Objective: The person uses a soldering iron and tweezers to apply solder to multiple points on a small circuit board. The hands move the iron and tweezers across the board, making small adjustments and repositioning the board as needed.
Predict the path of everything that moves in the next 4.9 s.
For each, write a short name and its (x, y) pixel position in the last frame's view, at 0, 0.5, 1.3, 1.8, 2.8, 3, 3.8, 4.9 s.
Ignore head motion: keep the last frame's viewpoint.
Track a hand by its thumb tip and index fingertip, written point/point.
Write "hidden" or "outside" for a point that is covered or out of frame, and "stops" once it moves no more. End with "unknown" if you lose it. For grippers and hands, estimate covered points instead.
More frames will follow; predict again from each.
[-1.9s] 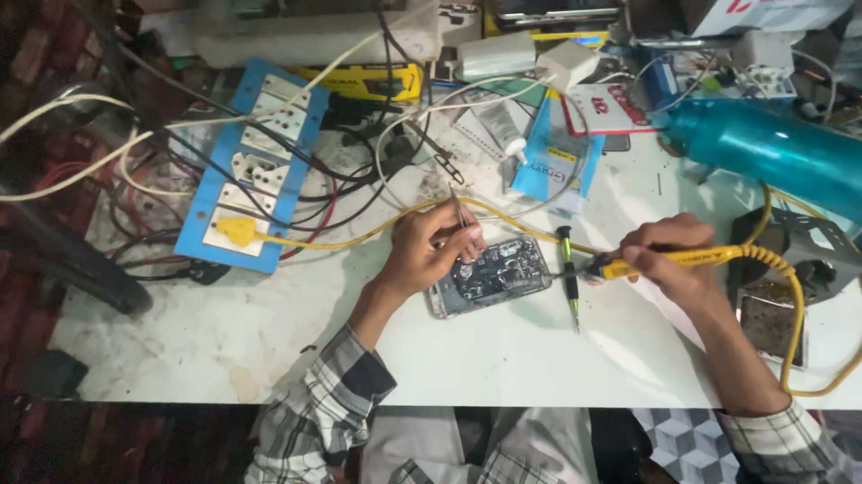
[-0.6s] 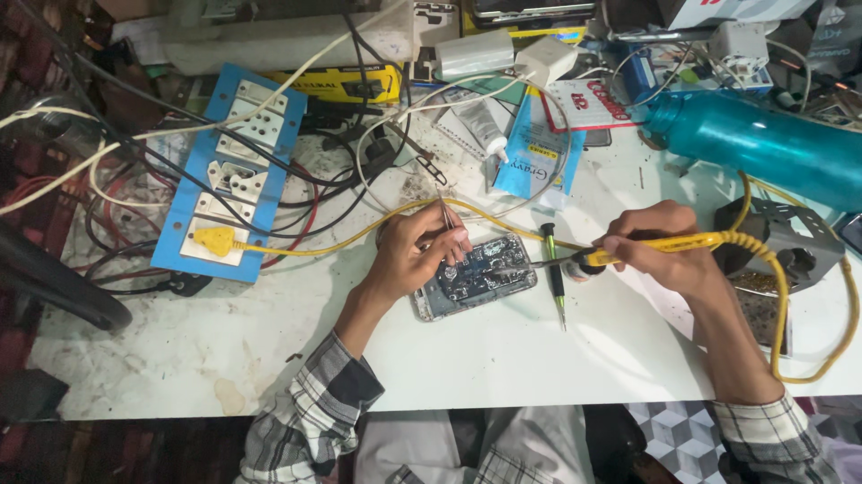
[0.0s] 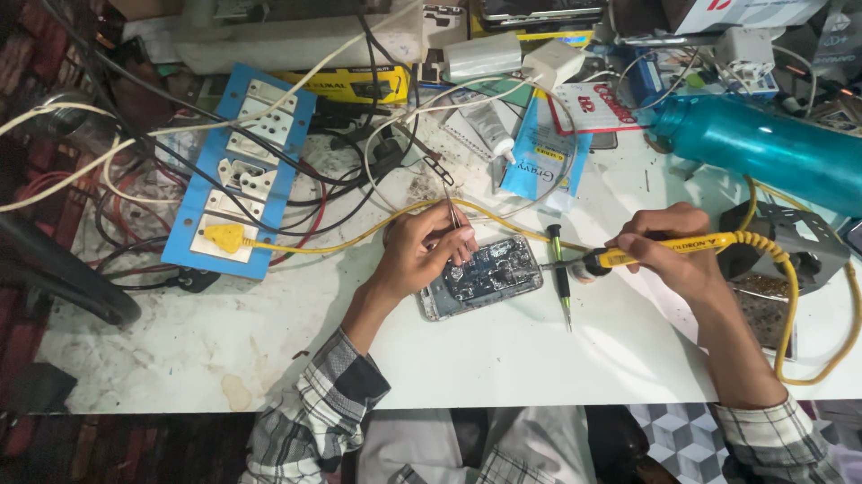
right hand: (628, 242)/(625, 254) (627, 242)/(623, 255) (625, 244)/(623, 255) (623, 246)/(623, 259) (622, 247)/(622, 260) (623, 246)/(621, 259) (623, 248)/(623, 260) (613, 242)/(607, 263)

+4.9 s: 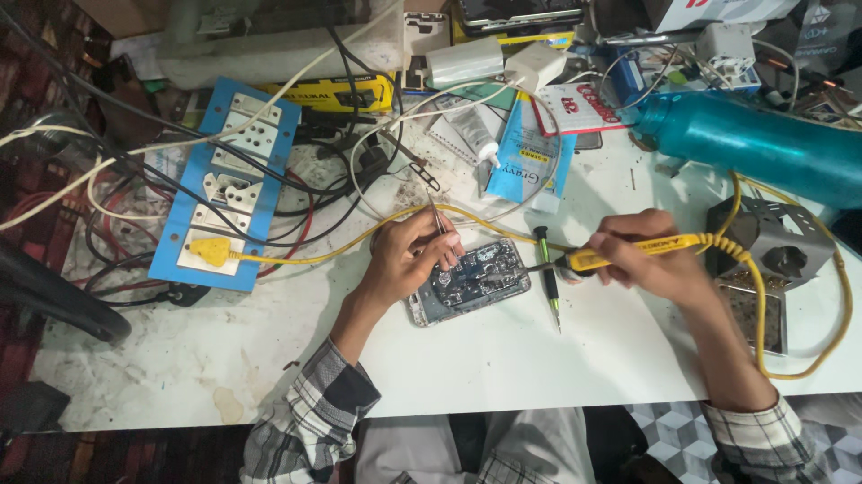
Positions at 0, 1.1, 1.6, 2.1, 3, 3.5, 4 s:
yellow soldering iron: (603, 255) (611, 263) (616, 268) (613, 268) (611, 267) stops

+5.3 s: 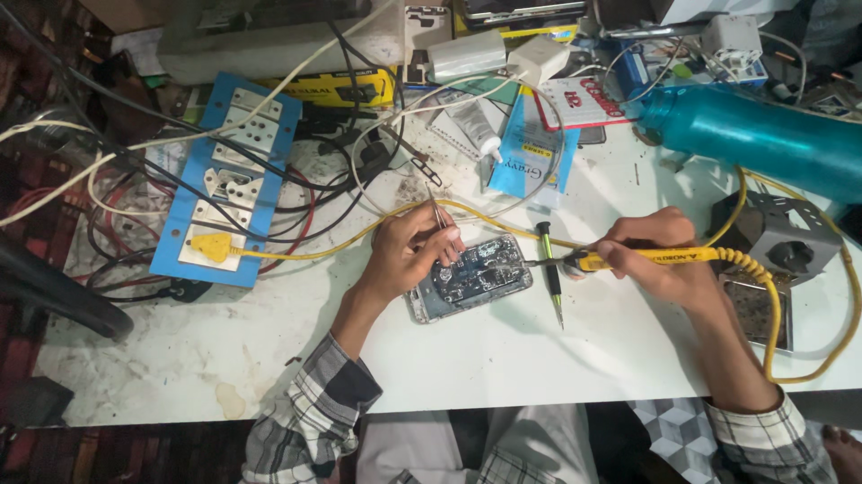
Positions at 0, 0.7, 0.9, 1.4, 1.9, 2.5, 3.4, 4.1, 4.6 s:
right hand: (605, 245)/(604, 258) (610, 247)/(607, 255) (612, 246)/(609, 257) (615, 241)/(613, 253) (618, 241)/(611, 250) (619, 241)/(613, 250) (607, 245)/(603, 254) (619, 240)/(616, 248) (619, 237)/(610, 241)

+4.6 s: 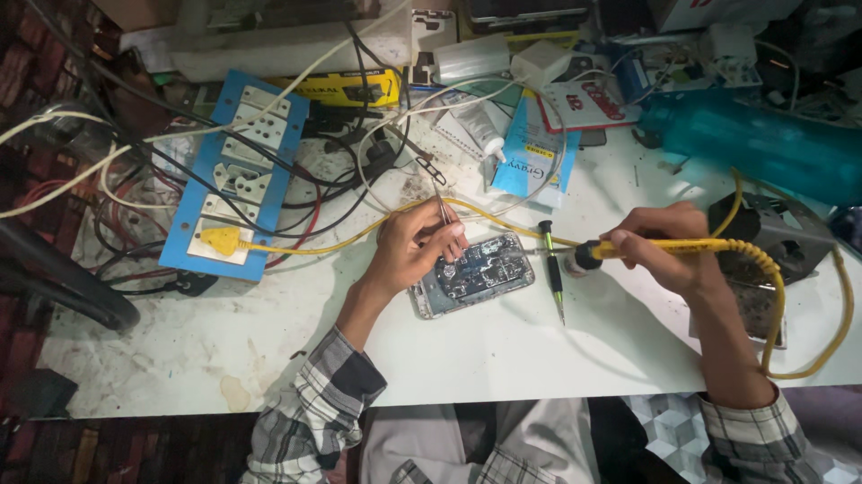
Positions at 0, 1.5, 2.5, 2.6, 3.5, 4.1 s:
yellow soldering iron: (621, 249) (615, 248) (615, 248) (616, 248) (607, 256) (603, 256)
right hand: (618, 236)/(609, 240) (614, 235)/(607, 243) (615, 236)/(607, 244) (615, 237)/(609, 245) (603, 246)/(595, 257) (599, 246)/(593, 258)

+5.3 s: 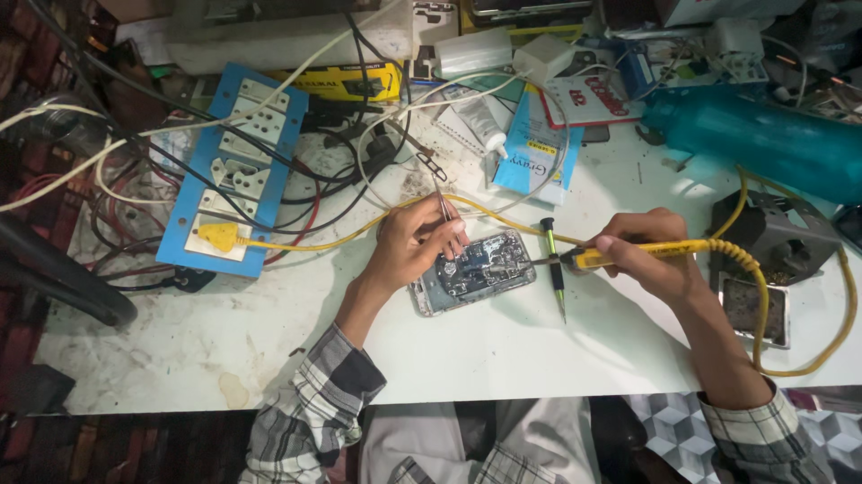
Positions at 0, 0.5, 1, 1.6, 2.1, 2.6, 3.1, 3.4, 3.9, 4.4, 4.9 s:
yellow soldering iron: (606, 255) (601, 260) (597, 266) (595, 269) (596, 266) (592, 271) stops
right hand: (605, 244)/(591, 252) (596, 246)/(587, 256) (593, 252)/(583, 261) (589, 257)/(578, 265) (591, 256)/(579, 262) (585, 259)/(580, 269) (585, 258)/(574, 263) (582, 268)/(586, 285) (585, 258)/(575, 264) (581, 266)/(582, 279) (584, 268)/(574, 271)

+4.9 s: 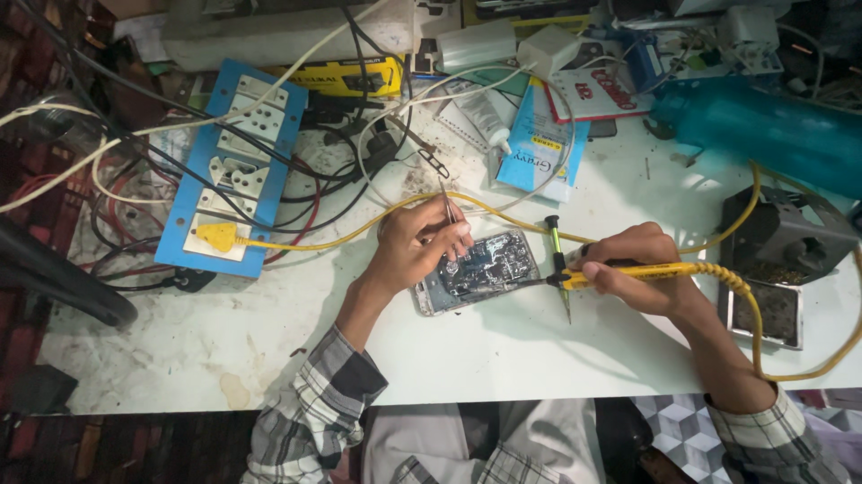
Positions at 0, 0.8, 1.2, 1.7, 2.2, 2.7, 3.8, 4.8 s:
yellow soldering iron: (594, 276) (594, 246) (597, 247) (594, 250) (590, 250) (589, 249) (596, 252) (589, 254)
metal tweezers: (448, 212) (460, 215) (472, 212) (464, 211) stops
left hand: (463, 227)/(463, 228) (473, 230)/(472, 232) (482, 228)/(479, 233) (475, 226)/(474, 231) stops
right hand: (591, 268)/(580, 271) (585, 236)/(596, 250) (587, 239)/(597, 254) (587, 239)/(588, 253) (585, 239)/(587, 253) (585, 239)/(587, 253) (586, 238)/(590, 256) (580, 244)/(583, 258)

